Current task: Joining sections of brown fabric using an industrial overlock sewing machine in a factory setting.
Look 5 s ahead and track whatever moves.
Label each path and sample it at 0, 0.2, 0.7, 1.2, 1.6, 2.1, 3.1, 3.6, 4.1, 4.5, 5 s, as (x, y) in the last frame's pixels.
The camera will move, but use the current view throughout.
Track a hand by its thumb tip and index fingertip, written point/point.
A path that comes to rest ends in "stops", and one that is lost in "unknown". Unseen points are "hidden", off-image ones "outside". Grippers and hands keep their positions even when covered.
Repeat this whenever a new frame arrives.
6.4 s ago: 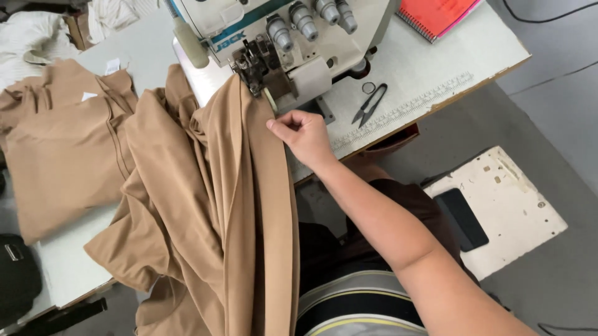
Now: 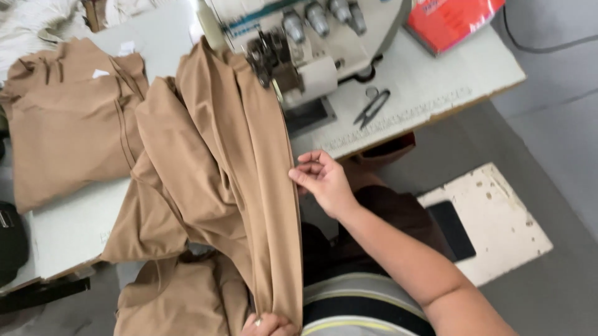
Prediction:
brown fabric garment: (215, 168) (218, 176) (222, 175) (224, 165) (210, 160) (203, 144) (213, 149) (211, 147) (207, 144) (203, 144) (195, 138)
left hand: (291, 326)/(296, 326) (277, 335)/outside outside/(286, 334) unknown
right hand: (293, 172)/(301, 162) (297, 170)/(302, 166) (301, 207)/(301, 210) (295, 199)/(306, 191) (283, 152)/(300, 147) (273, 111)/(292, 99) (287, 126)/(298, 121) (271, 113)/(283, 105) (274, 122)/(289, 116) (271, 120)/(290, 116) (285, 126)/(254, 135)

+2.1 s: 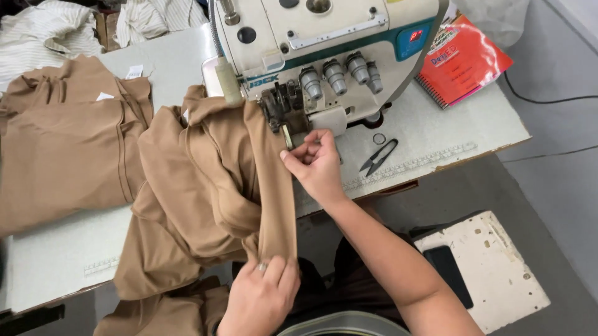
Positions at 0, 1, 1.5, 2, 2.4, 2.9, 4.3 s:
brown fabric garment: (210, 187) (220, 193) (218, 191) (213, 183) (209, 184) (202, 178) (190, 180)
left hand: (298, 268)/(290, 267) (303, 262)/(296, 267) (307, 248)/(297, 266) (296, 219)/(290, 226) (290, 201)/(285, 205) (280, 185)/(273, 186) (280, 158)/(275, 138)
right hand: (283, 156)/(304, 145) (296, 171)/(307, 167) (281, 158)/(293, 150) (283, 165)/(298, 160) (280, 163)/(299, 159) (294, 171)/(260, 174) (286, 167)/(283, 158)

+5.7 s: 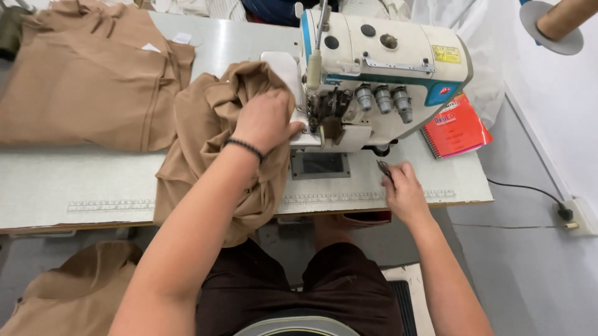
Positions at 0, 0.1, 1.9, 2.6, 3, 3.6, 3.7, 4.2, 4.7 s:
brown fabric garment: (215, 131) (213, 136) (143, 306) outside outside outside (136, 328) stops
brown fabric garment: (93, 84) (93, 84) (93, 84) (93, 84) (93, 84) (93, 84) (93, 84) (115, 82) (179, 156)
black thread snips: (386, 171) hidden (375, 177) stops
left hand: (299, 126)/(285, 108) (283, 128)/(276, 119) (157, 231)/(128, 170) outside outside (124, 317)/(104, 317) (155, 210)/(134, 207) (121, 125)/(128, 116) (128, 111)/(103, 109)
right hand: (386, 177)/(384, 170) (360, 162)/(357, 145) (306, 273)/(308, 265) (337, 286)/(313, 265) (49, 229)/(61, 221) (223, 261)/(218, 253) (274, 218)/(275, 215) (321, 190)/(321, 181) (213, 203)/(225, 178)

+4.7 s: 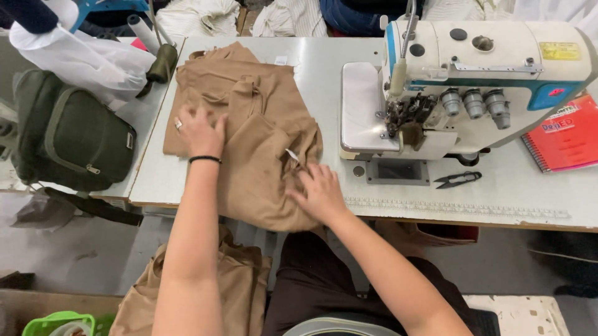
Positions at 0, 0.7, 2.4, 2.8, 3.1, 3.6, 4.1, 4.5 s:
brown fabric garment: (262, 154) (255, 152) (191, 231) (175, 236) (178, 240) (294, 110) (286, 119) (321, 136)
left hand: (227, 117)/(211, 116) (291, 212)/(291, 212) unknown
right hand: (286, 195)/(298, 174) (268, 186)/(270, 144) (300, 228)/(293, 191) (302, 189)/(308, 152) (314, 163)/(316, 161) (384, 180)/(380, 180) (358, 198)/(363, 185) (361, 188)/(376, 143)

